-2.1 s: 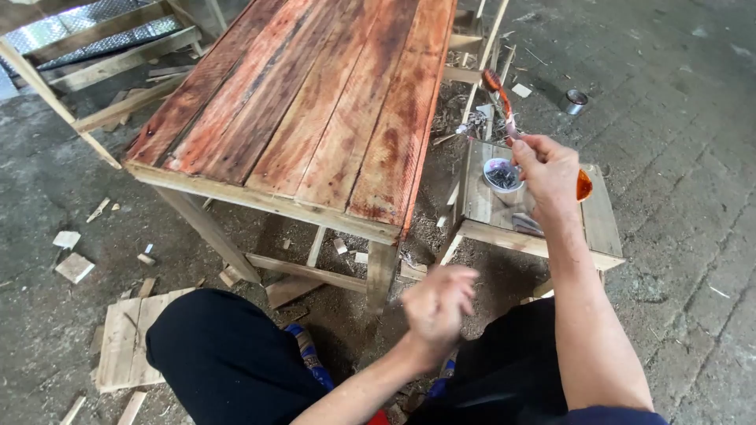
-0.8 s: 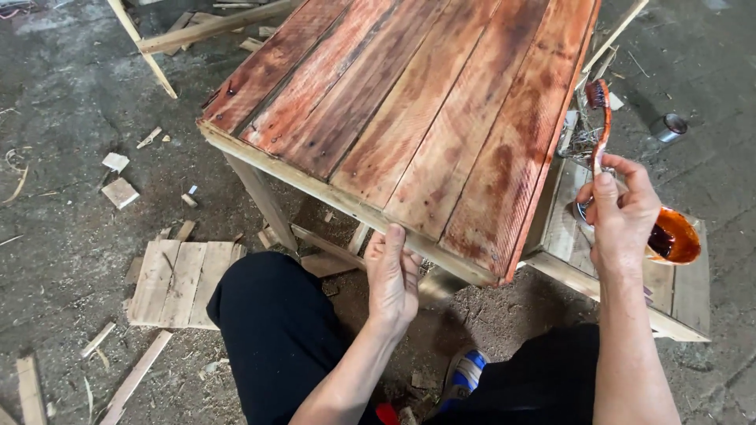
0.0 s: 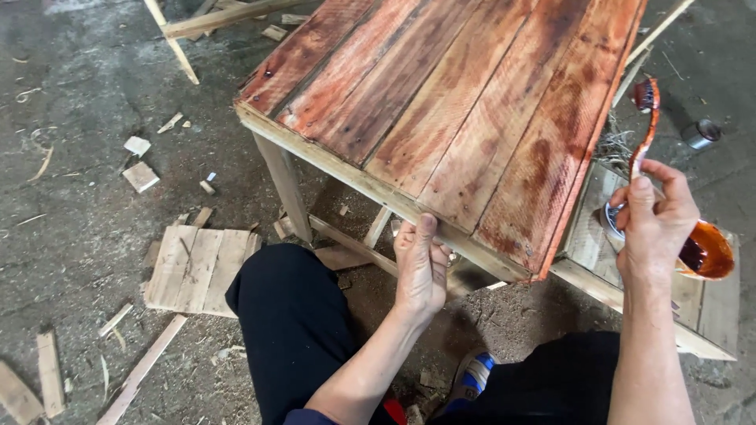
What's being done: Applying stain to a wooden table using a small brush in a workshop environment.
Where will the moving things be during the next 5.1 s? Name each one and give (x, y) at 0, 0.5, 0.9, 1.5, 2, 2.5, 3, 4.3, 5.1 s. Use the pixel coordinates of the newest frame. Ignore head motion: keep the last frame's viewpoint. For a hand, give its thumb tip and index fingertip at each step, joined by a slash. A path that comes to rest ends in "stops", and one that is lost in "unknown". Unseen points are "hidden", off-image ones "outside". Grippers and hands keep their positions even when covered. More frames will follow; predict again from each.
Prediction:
stain-covered toothbrush: (647, 136) (584, 158) (515, 219) (579, 119) (547, 142) (550, 160) (584, 129) (528, 159) (513, 177)
wooden plank table: (446, 112) (443, 113) (438, 110) (441, 117) (436, 113) (432, 114) (427, 115) (432, 104) (445, 85)
left hand: (431, 219)/(428, 220) (427, 224)/(420, 241) (431, 223)/(428, 232) (430, 224)/(424, 244) (430, 225)/(425, 242) (428, 226)/(429, 233) (430, 230)/(420, 245) (432, 227)/(428, 239) (424, 227)/(420, 245)
right hand: (636, 172)/(639, 165) (607, 197)/(603, 177) (566, 243)/(540, 224) (604, 141)/(599, 137) (573, 154)/(574, 168) (593, 172)/(569, 171) (609, 166)/(608, 138) (575, 173)/(542, 158) (569, 209)/(540, 203)

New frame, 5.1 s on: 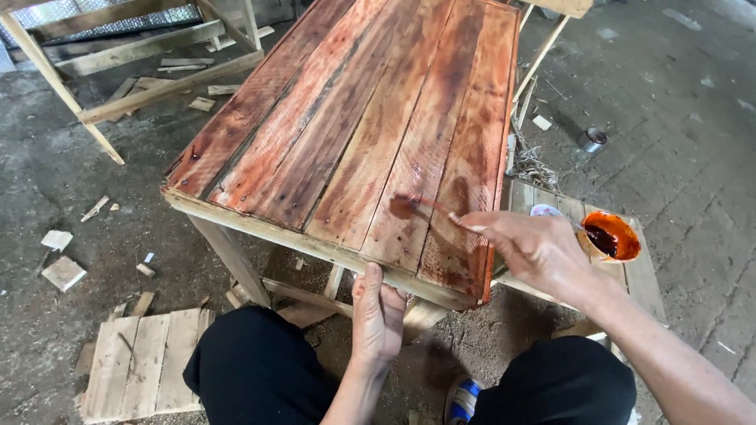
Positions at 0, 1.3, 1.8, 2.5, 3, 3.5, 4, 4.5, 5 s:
stain-covered toothbrush: (439, 210) (457, 211) (483, 214) (510, 174) (477, 150) (467, 114) (437, 126) (448, 127) (449, 132)
wooden plank table: (364, 142) (362, 161) (359, 169) (357, 172) (358, 167) (357, 162) (357, 162) (355, 164) (353, 167)
left hand: (374, 268)/(373, 286) (374, 271)/(370, 285) (376, 275)/(370, 290) (376, 272)/(368, 298) (377, 271)/(371, 288) (376, 269)/(373, 281) (383, 271)/(377, 284) (388, 273)/(383, 282) (389, 274)/(381, 283)
right hand: (490, 230)/(466, 229) (503, 221)/(495, 233) (526, 231)/(504, 209) (542, 189)/(534, 188) (514, 168)/(498, 159) (488, 127)/(482, 119) (459, 140)/(438, 117) (469, 143)/(468, 143) (475, 151)/(461, 133)

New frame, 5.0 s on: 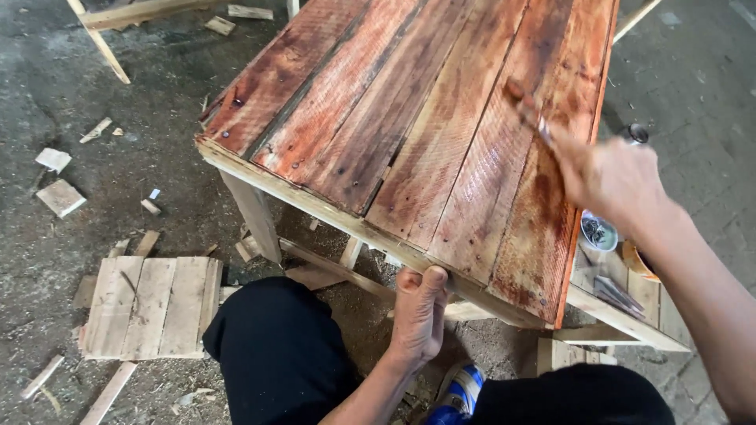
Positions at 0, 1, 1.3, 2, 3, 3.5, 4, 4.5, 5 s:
stain-covered toothbrush: (534, 116) (537, 119) (556, 122) (509, 229) (536, 288) (516, 275) (512, 261) (536, 244) (538, 275)
left hand: (444, 271)/(429, 277) (439, 273)/(423, 276) (443, 273)/(428, 284) (442, 270)/(434, 283) (423, 266)/(420, 286) (418, 259)/(427, 268) (417, 260)/(426, 242) (414, 258)/(420, 274) (410, 259)/(420, 271)
right hand: (562, 144)/(549, 119) (563, 146)/(553, 129) (583, 143)/(574, 131) (522, 259)/(517, 235) (589, 330)/(559, 288) (570, 312)/(537, 278) (556, 284)/(530, 262) (595, 274)/(560, 246) (589, 304)/(562, 272)

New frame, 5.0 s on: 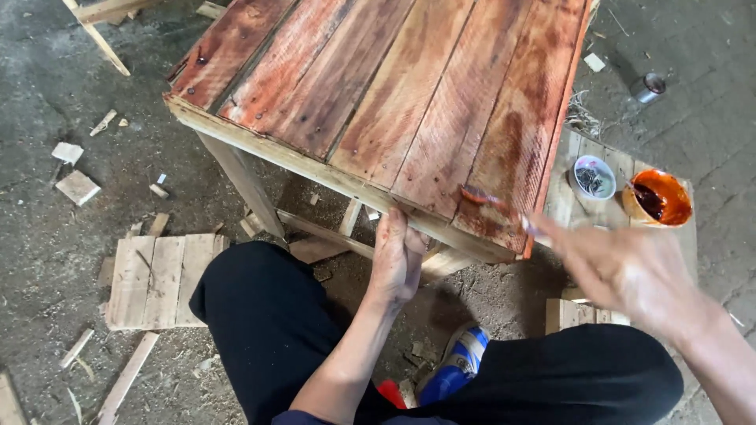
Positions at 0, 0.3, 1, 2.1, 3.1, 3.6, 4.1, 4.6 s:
stain-covered toothbrush: (514, 215) (517, 203) (550, 51) (502, 175) (463, 218) (531, 179) (540, 172) (559, 238)
left hand: (392, 214)/(405, 227) (394, 214)/(406, 229) (401, 218)/(407, 230) (408, 217)/(414, 233) (400, 212)/(405, 228) stops
right hand: (565, 240)/(535, 209) (564, 235)/(538, 198) (580, 68)/(566, 62) (545, 207)/(519, 180) (556, 242)/(523, 220) (582, 219)/(555, 193) (579, 216)/(559, 188) (598, 298)/(583, 271)

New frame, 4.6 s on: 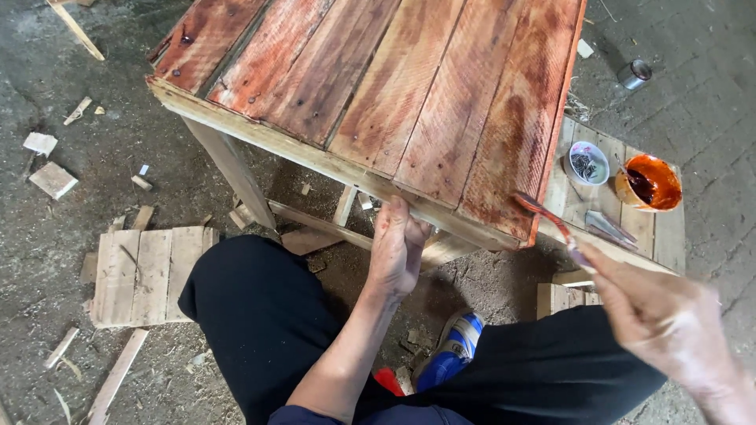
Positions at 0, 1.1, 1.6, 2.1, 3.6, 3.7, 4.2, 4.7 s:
stain-covered toothbrush: (560, 227) (685, 200) (741, 170) outside (678, 206) stops
wooden plank table: (380, 94) (383, 64) (406, 47) stops
metal spoon: (624, 172) (624, 172) (624, 172) (624, 172) (659, 167) (660, 168) (655, 167) (652, 165)
left hand: (397, 200)/(404, 205) (400, 202)/(410, 172) (403, 215)/(375, 206) (607, 213)/(593, 215) (653, 155)/(656, 154) (653, 156)/(656, 154) (645, 156)/(650, 155) (639, 153)/(644, 153)
right hand: (598, 285)/(584, 259) (685, 221)/(692, 219) (714, 193)/(715, 180) outside/(751, 210) (678, 235)/(676, 225) (677, 235)/(675, 225) (668, 234)/(661, 228) (671, 238)/(672, 229)

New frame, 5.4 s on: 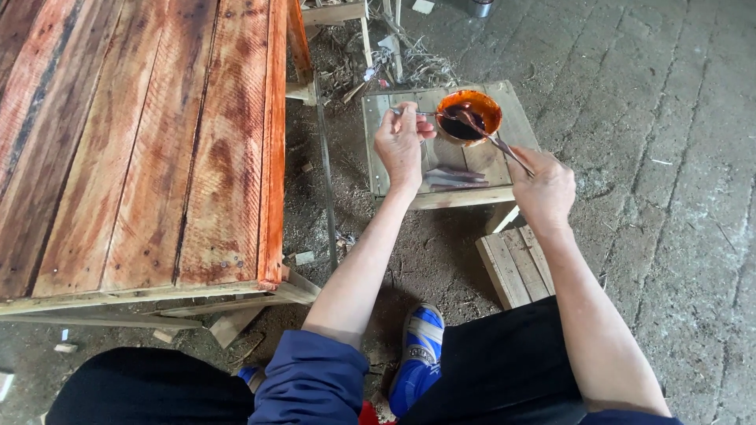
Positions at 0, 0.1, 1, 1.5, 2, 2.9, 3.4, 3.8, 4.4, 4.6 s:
stain-covered toothbrush: (490, 136) (495, 137) (500, 116) (339, 121) (183, 241) (207, 261) (210, 193) (182, 232) (197, 229) (207, 207)
wooden plank table: (139, 136) (139, 136) (139, 136) (139, 136) (156, 162) (152, 170) stops
left hand: (409, 108)/(414, 106) (407, 110)/(413, 108) (432, 134)/(403, 120) (383, 301)/(384, 290) (120, 312)/(139, 285) (113, 317)/(130, 286) (119, 319)/(121, 301) stops
right hand: (511, 165)/(510, 151) (512, 167)/(511, 155) (517, 149)/(510, 144) (380, 164)/(369, 148) (219, 242)/(210, 238) (236, 244)/(233, 261) (250, 198)/(243, 204) (228, 230)/(192, 229) (234, 229)/(215, 222) (242, 210)/(222, 200)

